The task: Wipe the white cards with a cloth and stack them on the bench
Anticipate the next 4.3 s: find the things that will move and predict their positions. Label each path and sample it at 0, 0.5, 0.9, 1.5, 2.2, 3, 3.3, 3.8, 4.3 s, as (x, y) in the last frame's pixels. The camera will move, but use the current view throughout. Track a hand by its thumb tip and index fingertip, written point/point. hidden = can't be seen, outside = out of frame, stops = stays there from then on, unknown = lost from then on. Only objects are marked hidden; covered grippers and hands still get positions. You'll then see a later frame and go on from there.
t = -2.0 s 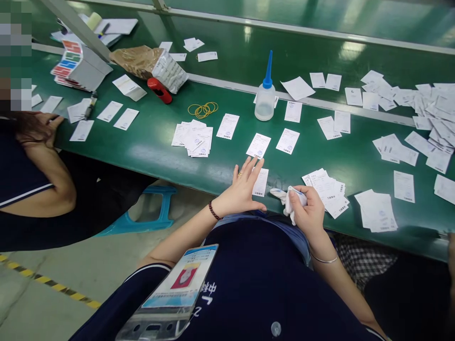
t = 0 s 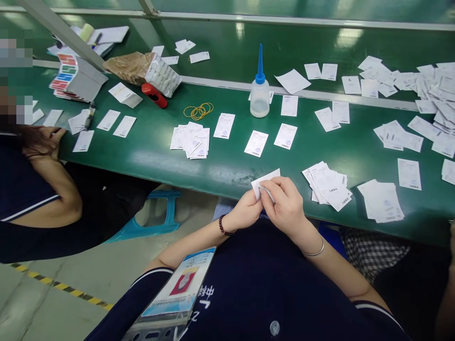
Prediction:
white cloth: (267, 193) (272, 189) (276, 186) (266, 191) (268, 187) (290, 195) (260, 199) (284, 208) (288, 209)
left hand: (274, 195)/(278, 193) (274, 192)/(279, 191) (277, 193)/(282, 192) (276, 191)/(280, 193) (278, 193)/(279, 195) (261, 186)/(273, 181) (256, 175)/(274, 175) (271, 200)/(271, 167) (274, 216)/(267, 162)
right hand: (266, 190)/(257, 186) (271, 185)/(265, 180) (275, 181)/(270, 178) (268, 185)/(262, 181) (271, 182)/(263, 180) (281, 185)/(277, 184) (264, 192)/(256, 190) (281, 191)/(277, 193) (284, 194)/(280, 194)

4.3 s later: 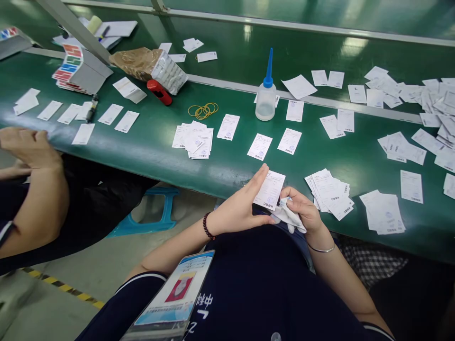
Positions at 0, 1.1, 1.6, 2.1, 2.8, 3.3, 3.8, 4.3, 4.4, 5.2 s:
white cloth: (289, 216) (295, 211) (291, 211) (284, 211) (282, 214) (279, 214) (279, 213) (281, 215) (280, 214) (304, 207)
white printed card: (269, 189) (258, 177) (260, 179) (259, 181) (255, 177) (254, 178) (257, 177) (261, 185) stops
white printed card: (259, 147) (259, 147) (259, 147) (259, 147) (259, 147) (259, 147) (259, 147) (260, 147) (261, 144) (304, 152)
left hand: (275, 223)/(271, 167) (258, 188)/(254, 181) (258, 189)/(255, 179) (254, 191)/(255, 175) (252, 188)/(251, 174) (252, 187)/(251, 175) (253, 185)/(252, 171) (253, 160)/(272, 131) (256, 158)/(272, 129) (294, 150)/(316, 148)
right hand: (287, 201)/(282, 200) (293, 194)/(294, 194) (287, 197)/(286, 196) (279, 196)/(279, 197) (278, 203)/(277, 201) (277, 202)/(275, 201) (276, 202)/(274, 201) (278, 204)/(275, 203) (278, 204)/(275, 203) (296, 191)/(311, 157)

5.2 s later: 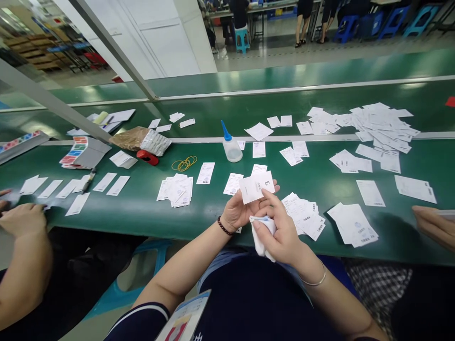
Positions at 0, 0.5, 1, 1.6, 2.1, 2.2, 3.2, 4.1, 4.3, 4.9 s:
white cloth: (262, 236) (271, 240) (264, 247) (274, 242) (269, 242) (269, 242) (266, 236) (260, 238) stops
white printed card: (257, 187) (267, 191) (256, 189) (246, 196) (236, 197) (236, 197) (239, 204) (245, 215) (245, 215) (242, 209)
left hand: (242, 189)/(269, 180) (254, 192)/(273, 182) (236, 184)/(259, 179) (252, 215)/(242, 188) (243, 213)/(232, 178) (243, 213)/(232, 178) (245, 223)/(237, 184) (247, 227)/(243, 196) (247, 228)/(243, 195) (245, 223)/(241, 189)
right hand: (256, 222)/(260, 191) (268, 226)/(274, 198) (260, 231)/(263, 208) (267, 227)/(270, 222) (262, 227)/(266, 223) (262, 228)/(266, 224) (266, 223)/(261, 215) (253, 220)/(256, 227) (256, 218)/(255, 227) (252, 220)/(254, 224)

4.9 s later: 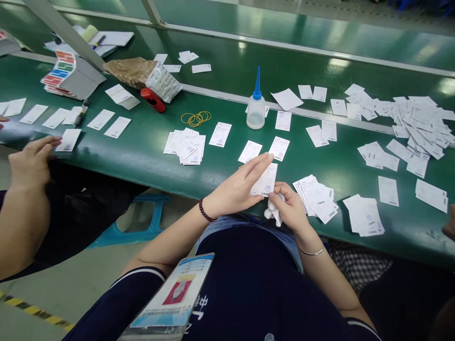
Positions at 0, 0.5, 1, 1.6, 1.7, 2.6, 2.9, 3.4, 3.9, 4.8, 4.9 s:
white cloth: (274, 210) (275, 201) (275, 203) (272, 204) (273, 205) (273, 205) (273, 205) (278, 199) (283, 195) (259, 203) (256, 204)
white printed card: (264, 180) (259, 153) (202, 127) (191, 147) stops
white printed card: (250, 152) (250, 152) (250, 152) (250, 152) (250, 152) (253, 149) (248, 144) (269, 176) (265, 183) (269, 187) (264, 186)
left hand: (265, 195)/(276, 157) (255, 165)/(249, 161) (197, 140)/(194, 137) (224, 158)/(221, 148) (244, 162)/(236, 152) (252, 162)/(243, 149) (248, 153)/(240, 149) (268, 189)/(262, 176) (260, 185)/(271, 191) (256, 183)/(272, 196) (253, 182)/(269, 182)
right hand: (270, 193)/(269, 197) (276, 184)/(272, 185) (275, 188)/(272, 189) (272, 190)/(268, 191) (273, 191)/(269, 191) (273, 193)/(268, 192) (273, 193)/(268, 192) (278, 190)/(274, 181) (283, 183)/(282, 173) (265, 201)/(255, 203) (263, 206)/(254, 208)

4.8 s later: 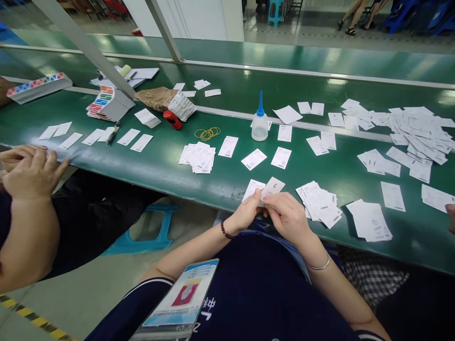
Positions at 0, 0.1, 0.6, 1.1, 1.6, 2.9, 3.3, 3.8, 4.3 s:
white cloth: (264, 206) (261, 207) (279, 214) stops
white printed card: (272, 189) (267, 189) (246, 175) (224, 160) (200, 156) (200, 156) (200, 156) hidden hidden
white printed card: (254, 159) (254, 159) (254, 159) (254, 159) (254, 158) (231, 146) (218, 157) (204, 156) (201, 157)
left hand: (260, 187)/(275, 200) (258, 186)/(273, 187) (251, 184)/(242, 164) (228, 166)/(216, 151) (256, 170)/(247, 153) (232, 153)/(230, 146) (227, 158)/(231, 163) (202, 153)/(199, 150) (247, 173)/(247, 156)
right hand: (269, 204)/(260, 206) (267, 208)/(259, 210) (274, 205)/(273, 202) (275, 206)/(273, 202) stops

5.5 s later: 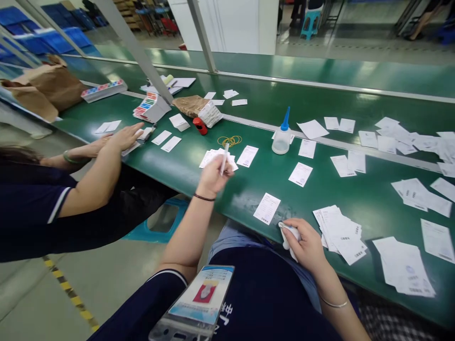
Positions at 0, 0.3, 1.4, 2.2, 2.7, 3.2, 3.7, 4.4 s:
white printed card: (247, 156) (247, 156) (249, 152) (221, 163) hidden hidden hidden hidden
white printed card: hidden hidden (261, 163) (262, 158) (234, 152) (225, 164) stops
left hand: (223, 156)/(226, 164) (233, 159)/(227, 151) (250, 151)/(247, 143) (260, 169)/(257, 155) (235, 163)/(233, 144) (272, 187)/(276, 170) (302, 181)/(302, 169) (305, 185)/(304, 170)

